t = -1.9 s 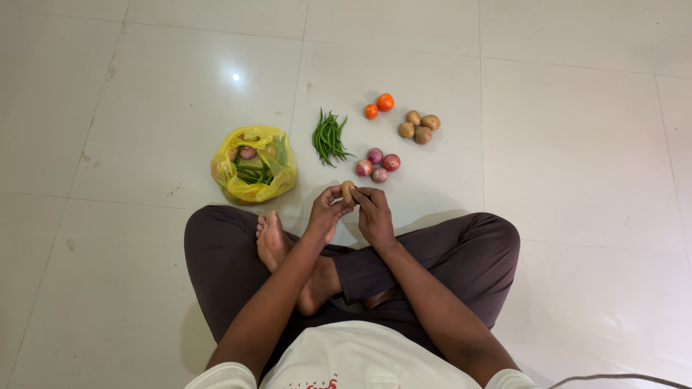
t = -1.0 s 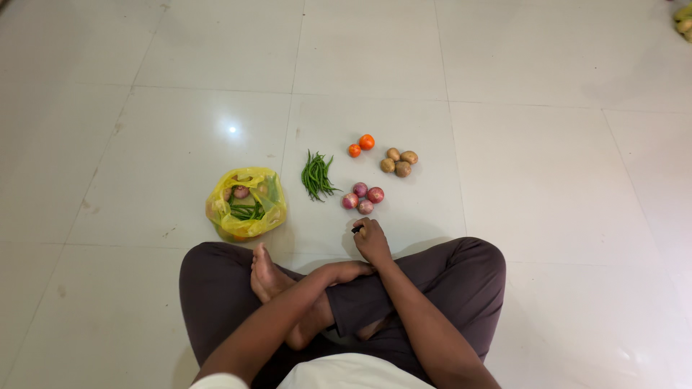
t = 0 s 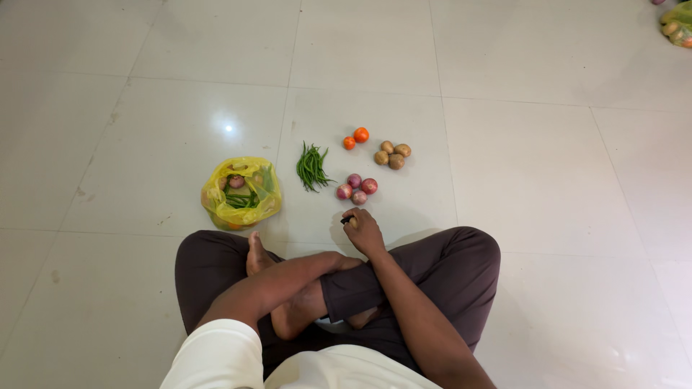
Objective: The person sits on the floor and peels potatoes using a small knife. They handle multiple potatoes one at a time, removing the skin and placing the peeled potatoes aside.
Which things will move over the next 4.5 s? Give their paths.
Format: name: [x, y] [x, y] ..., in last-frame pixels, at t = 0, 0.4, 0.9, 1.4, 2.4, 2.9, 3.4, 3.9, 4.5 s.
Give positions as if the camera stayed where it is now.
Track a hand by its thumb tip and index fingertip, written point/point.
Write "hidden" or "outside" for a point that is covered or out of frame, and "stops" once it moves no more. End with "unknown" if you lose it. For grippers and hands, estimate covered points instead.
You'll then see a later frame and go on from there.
small brown potato: [353, 221] [355, 215] [337, 212] [338, 208] [341, 213] [340, 213] [341, 213] [338, 211] [335, 212]
small flat black scraper: [346, 219] [348, 212] [336, 203] [340, 199] stops
left hand: [365, 275]/[359, 279] [349, 249]/[344, 253] [335, 214]/[339, 213] [333, 207]/[336, 209] [339, 213]/[344, 210] [337, 217]/[341, 207] [339, 221]/[341, 205] [336, 214]/[338, 204] [332, 212]/[334, 205]
right hand: [347, 226]/[347, 216] [349, 218]/[350, 206] [335, 218]/[337, 198] [351, 212]/[342, 194] [354, 209]/[343, 194] [350, 212]/[343, 196] [355, 214]/[343, 197] [348, 214]/[339, 199] [343, 216]/[333, 202]

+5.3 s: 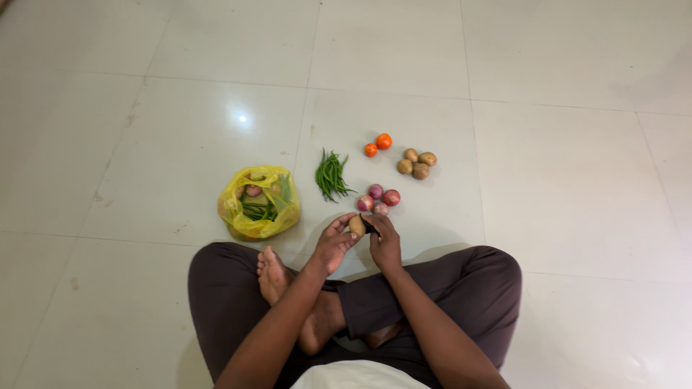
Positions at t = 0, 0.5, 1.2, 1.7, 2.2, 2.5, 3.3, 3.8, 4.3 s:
left hand: [353, 235]/[354, 216] [355, 235]/[357, 216] [355, 229]/[356, 209] [356, 229]/[355, 211] [359, 236]/[359, 213] [357, 233]/[355, 214] [360, 231]/[359, 213] [355, 230]/[350, 216] [349, 221]/[349, 215]

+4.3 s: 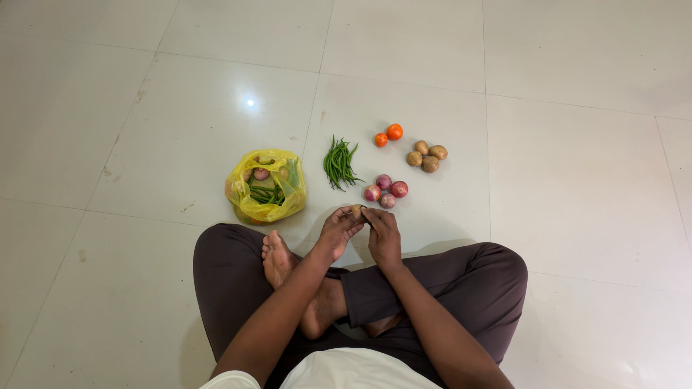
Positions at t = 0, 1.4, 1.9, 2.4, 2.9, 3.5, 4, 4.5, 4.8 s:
small brown potato: [357, 212] [356, 216] [361, 217] [362, 218] [368, 220] [363, 219] [367, 227] [361, 219] [366, 227]
small flat black scraper: hidden [363, 214] [387, 214] [375, 218] [378, 213] [370, 215] stops
left hand: [355, 214]/[355, 208] [357, 216]/[357, 211] [360, 217]/[363, 209] [361, 217]/[364, 211] [365, 225]/[367, 210] [359, 217]/[363, 214] [364, 223]/[367, 224] [354, 211]/[361, 219] [362, 221]/[366, 225]
right hand: [374, 224]/[365, 209] [374, 225]/[363, 212] [390, 219]/[385, 204] [378, 221]/[370, 208] [383, 216]/[374, 203] [378, 220]/[368, 207] [376, 222]/[366, 211] stops

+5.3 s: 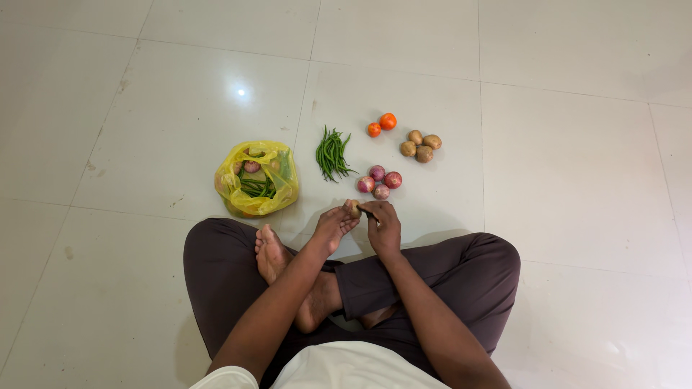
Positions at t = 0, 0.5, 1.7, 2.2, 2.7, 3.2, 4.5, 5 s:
left hand: [347, 202]/[353, 210] [352, 207]/[352, 207] [359, 224]/[358, 202] [361, 217]/[359, 205] [359, 220]/[356, 208] [358, 213]/[361, 207] [362, 225]/[361, 205] [350, 207]/[353, 197]

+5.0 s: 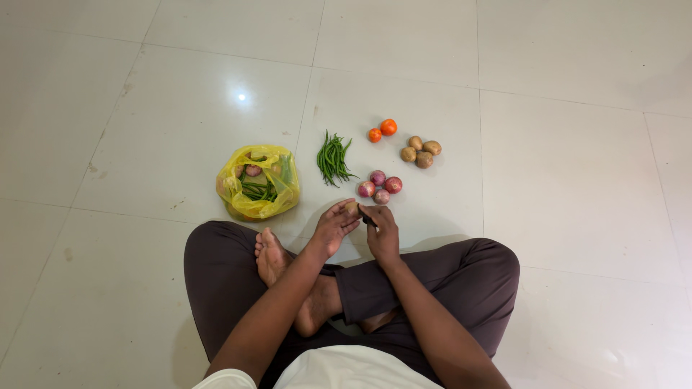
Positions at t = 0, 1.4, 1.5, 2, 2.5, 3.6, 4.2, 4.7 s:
small brown potato: [353, 209] [363, 225] [364, 223] [364, 223] [360, 222] [361, 221] [362, 220] [368, 221]
left hand: [350, 211]/[353, 201] [365, 226]/[363, 216] [364, 228]/[361, 213] [364, 232]/[363, 213] [361, 224]/[359, 213] [363, 232]/[360, 211] [365, 224]/[361, 211] [367, 233]/[366, 209]

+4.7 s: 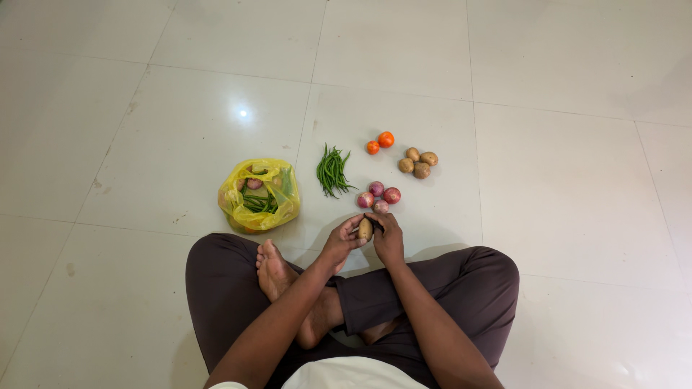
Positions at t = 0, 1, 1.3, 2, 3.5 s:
small brown potato: [365, 229] [336, 215] [346, 219] [338, 210] [356, 227]
left hand: [365, 241]/[363, 217] [327, 210]/[337, 212] [342, 213]/[347, 214] [331, 207]/[338, 203] [361, 228]/[357, 218]

